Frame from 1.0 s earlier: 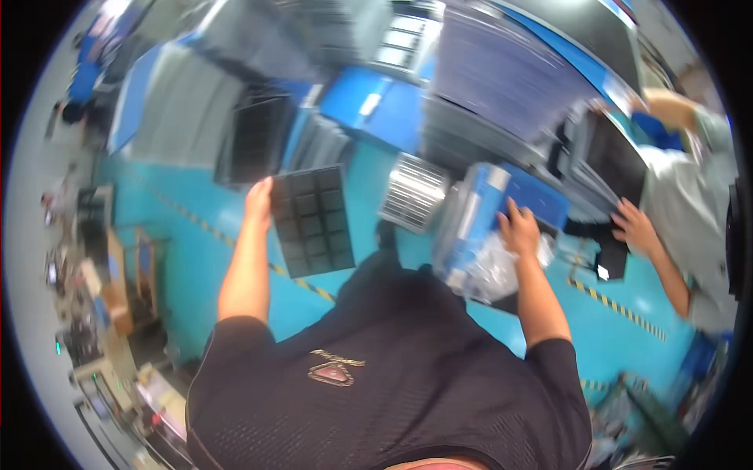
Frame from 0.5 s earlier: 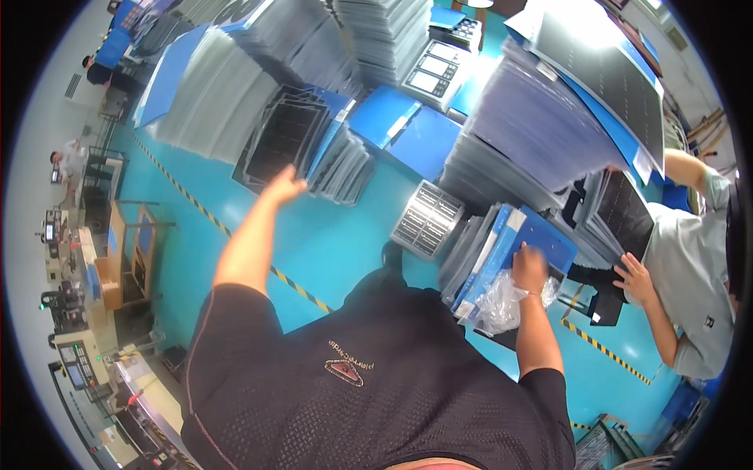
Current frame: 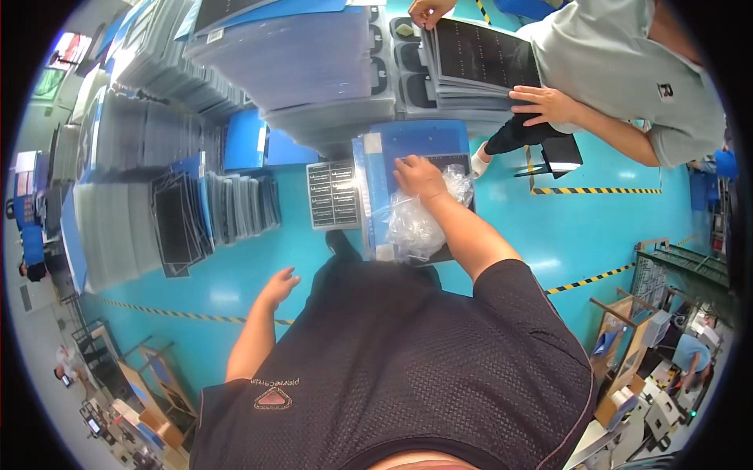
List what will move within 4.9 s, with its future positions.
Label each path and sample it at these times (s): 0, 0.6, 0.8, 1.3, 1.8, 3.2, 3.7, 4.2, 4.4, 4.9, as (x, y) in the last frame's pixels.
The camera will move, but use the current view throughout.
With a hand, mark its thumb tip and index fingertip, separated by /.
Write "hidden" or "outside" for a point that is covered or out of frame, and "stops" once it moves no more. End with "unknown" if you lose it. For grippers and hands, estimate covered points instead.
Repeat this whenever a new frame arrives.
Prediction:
black gridded sheet: (440, 204) (440, 204) (440, 204) (385, 173) (257, 250) (180, 227) (180, 227) (180, 227) (180, 227) hidden
black gridded sheet: hidden hidden hidden hidden (433, 212) (433, 212) (433, 212) (422, 211) (391, 183) (183, 233)
crumpled clear plastic film: (422, 220) (422, 220) (422, 219) (440, 243) (425, 215) (422, 217) (421, 220) (427, 227) (413, 229) (498, 248)
left hand: (299, 276)/(292, 266) (321, 241)/(319, 227) (367, 192)/(366, 181) (335, 155)/(343, 156) (203, 237)/(211, 233) (347, 223)/(341, 203) (375, 199)/(371, 184) (392, 181)/(393, 178) (353, 157)/(356, 155) (131, 223)/(128, 224)
right hand: (398, 172)/(398, 161) (402, 163)/(403, 159) (407, 165)/(412, 159) (438, 203)/(456, 207) (401, 177)/(399, 156) (402, 167)/(401, 165) (400, 173)/(399, 169) (401, 190)/(405, 186) (396, 203)/(407, 199) (509, 208)/(512, 214)

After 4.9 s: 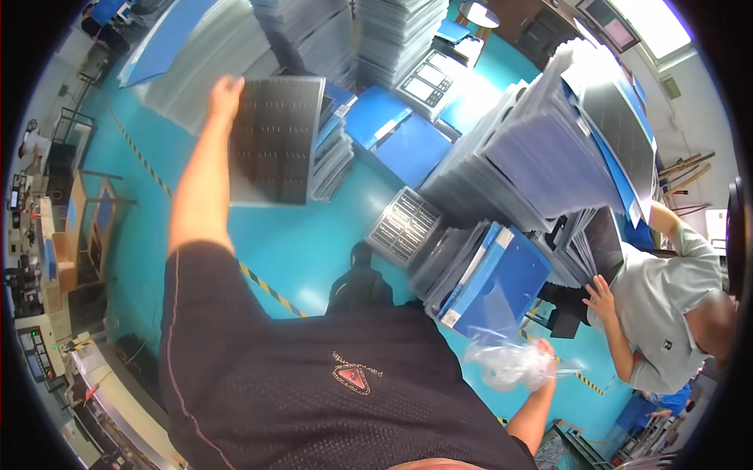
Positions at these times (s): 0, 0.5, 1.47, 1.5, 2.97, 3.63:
black gridded sheet: (274, 141) (266, 128) stops
crumpled clear plastic film: (508, 361) (474, 329) (529, 318) (531, 322) (678, 286) hidden
left hand: (242, 82)/(234, 78) (334, 162)/(321, 128) (529, 329)/(520, 320) (531, 337)/(521, 325) (534, 364)/(526, 355) (460, 410)/(452, 402)
right hand: (538, 341)/(537, 346) (510, 310)/(509, 323) (507, 346)/(532, 326) (511, 350)/(536, 330) (643, 306)/(647, 305) (555, 323)/(555, 322)

